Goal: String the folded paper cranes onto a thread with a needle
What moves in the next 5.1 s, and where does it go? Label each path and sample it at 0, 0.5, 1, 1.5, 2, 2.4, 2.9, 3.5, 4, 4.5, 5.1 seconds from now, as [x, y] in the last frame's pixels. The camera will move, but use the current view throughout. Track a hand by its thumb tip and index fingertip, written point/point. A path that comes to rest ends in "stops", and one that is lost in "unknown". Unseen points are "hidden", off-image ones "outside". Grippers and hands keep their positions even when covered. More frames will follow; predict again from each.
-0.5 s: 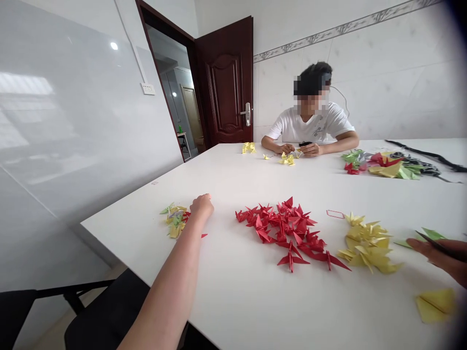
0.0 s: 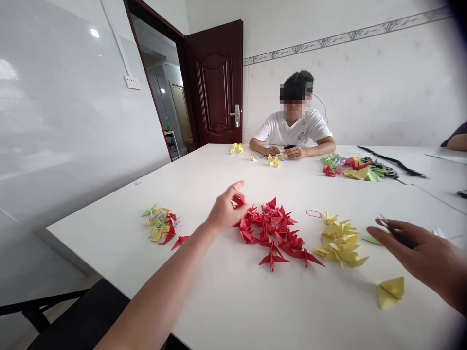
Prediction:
black thread snips: [398, 234] [329, 263] [326, 264] [329, 263] [325, 263] [325, 263] [328, 259] [332, 261] [386, 236] [400, 231] [394, 231]
red paper crane: [239, 202] [287, 238] [297, 243] [296, 245] [296, 247] [297, 246] [296, 243] [301, 252] [343, 223] [357, 219] [352, 220]
left hand: [244, 205]/[241, 184] [292, 246]/[298, 216] [300, 254]/[310, 228] [302, 256]/[310, 228] [304, 259]/[312, 231] [303, 259]/[314, 231] [300, 255]/[310, 226] [305, 264]/[317, 239] [286, 239]/[298, 228] [269, 221]/[279, 219] [268, 219]/[277, 217]
right hand: [363, 233]/[371, 226] [317, 263]/[306, 245] [312, 263]/[304, 252] [313, 261]/[308, 253] [313, 263]/[307, 257] [313, 262]/[307, 257] [315, 259]/[311, 251] [320, 258]/[317, 263] [358, 232]/[363, 240] [373, 227]/[378, 235] [368, 227]/[373, 237]

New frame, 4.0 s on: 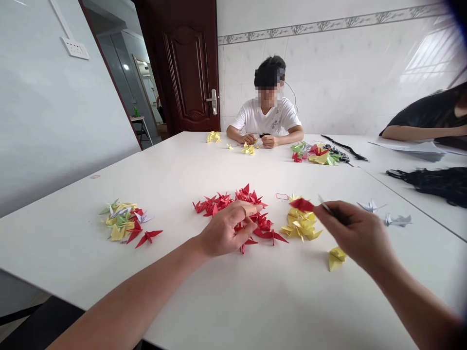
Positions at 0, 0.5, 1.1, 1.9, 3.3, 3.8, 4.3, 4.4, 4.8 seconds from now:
black thread snips: [334, 213] [345, 208] [340, 208] [338, 209] hidden hidden hidden [321, 217] [308, 223]
red paper crane: [302, 205] [314, 200] [310, 201] [308, 203] [264, 258] stops
red paper crane: [138, 212] [138, 212] [138, 212] [138, 212] [138, 212] [139, 207] [141, 201] [141, 200] [260, 201]
left hand: [252, 225]/[264, 213] [238, 209]/[247, 206] [237, 207]/[245, 205] [237, 209]/[246, 206] [231, 207]/[238, 204] [158, 202]/[169, 195] [143, 212]/[149, 207] [151, 199]/[156, 193] [251, 200]/[252, 193]
right hand: [314, 212]/[318, 218] [326, 206]/[329, 213] [322, 206]/[325, 214] [320, 208]/[324, 214] unknown

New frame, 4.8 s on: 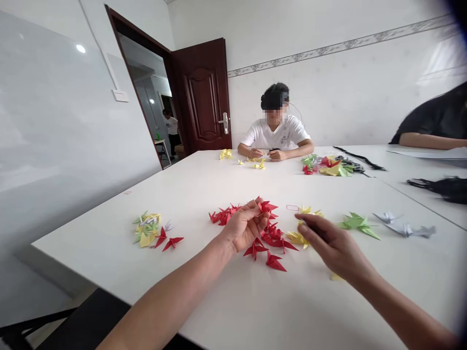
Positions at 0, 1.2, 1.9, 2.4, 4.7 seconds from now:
black thread snips: [314, 228] [300, 241] [299, 240] [299, 240] hidden
red paper crane: [267, 208] [280, 232] [281, 233] [281, 234] [289, 247]
left hand: [261, 208]/[261, 201] [277, 229]/[277, 223] [276, 230]/[277, 223] [277, 229]/[277, 222] [167, 225]/[172, 217]
right hand: [301, 227]/[297, 218] [289, 240]/[281, 232] stops

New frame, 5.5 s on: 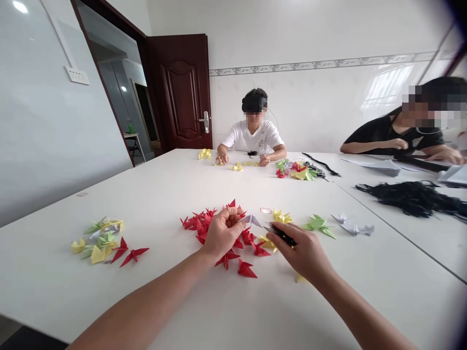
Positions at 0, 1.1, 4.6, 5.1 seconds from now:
black thread snips: [282, 234] [271, 243] hidden hidden
pale lilac paper crane: [250, 221] [253, 235] hidden hidden
yellow paper crane: [79, 246] [79, 246] hidden [81, 261]
left hand: [246, 221]/[244, 214] [248, 234]/[247, 225] [102, 263]/[110, 253] [96, 256]/[99, 247]
right hand: [270, 234]/[268, 227] [263, 242]/[258, 242] unknown

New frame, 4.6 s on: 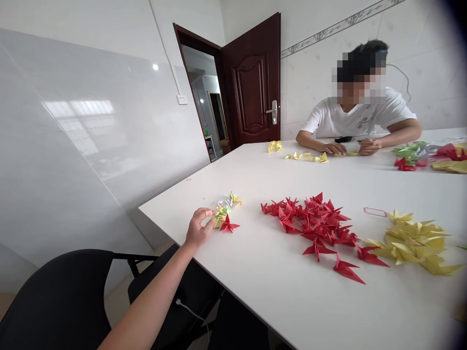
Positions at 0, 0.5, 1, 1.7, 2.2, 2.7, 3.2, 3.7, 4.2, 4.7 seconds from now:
black thread snips: hidden hidden outside [365, 243] [363, 243] [362, 243] [362, 244] [366, 242] [375, 247] [373, 250]
yellow paper crane: hidden [207, 212] [322, 200] [340, 217] [338, 220] [338, 221] [337, 223] [332, 218] [320, 212] [316, 213]
left hand: [213, 218]/[216, 214] [209, 213]/[209, 208] [324, 209]/[321, 189] [330, 235]/[339, 208] [334, 237]/[344, 212] [335, 236]/[345, 210] [336, 237]/[346, 208] [327, 232]/[335, 205] [317, 220]/[334, 203] [316, 219]/[334, 207]

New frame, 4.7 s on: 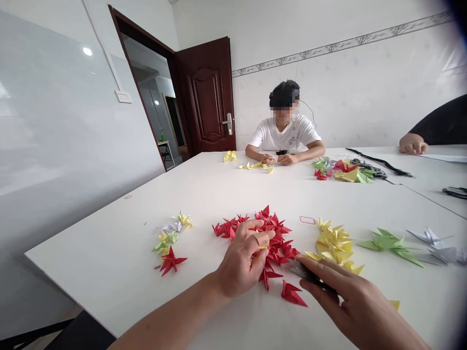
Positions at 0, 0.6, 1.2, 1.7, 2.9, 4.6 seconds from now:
black thread snips: [312, 277] [313, 278] [315, 281] [319, 275] [322, 284] [382, 243]
yellow paper crane: [263, 244] [260, 246] [263, 263] [262, 262] [287, 279] hidden
left hand: [263, 250]/[278, 236] [264, 253]/[276, 236] [255, 240]/[266, 233] [251, 257]/[265, 255] [276, 265]/[286, 262] [185, 225]/[191, 228]
right hand: [305, 280]/[293, 261] [305, 282]/[293, 263] [306, 284]/[295, 263] [310, 275]/[299, 260] [302, 283]/[292, 257] [358, 244]/[367, 248]

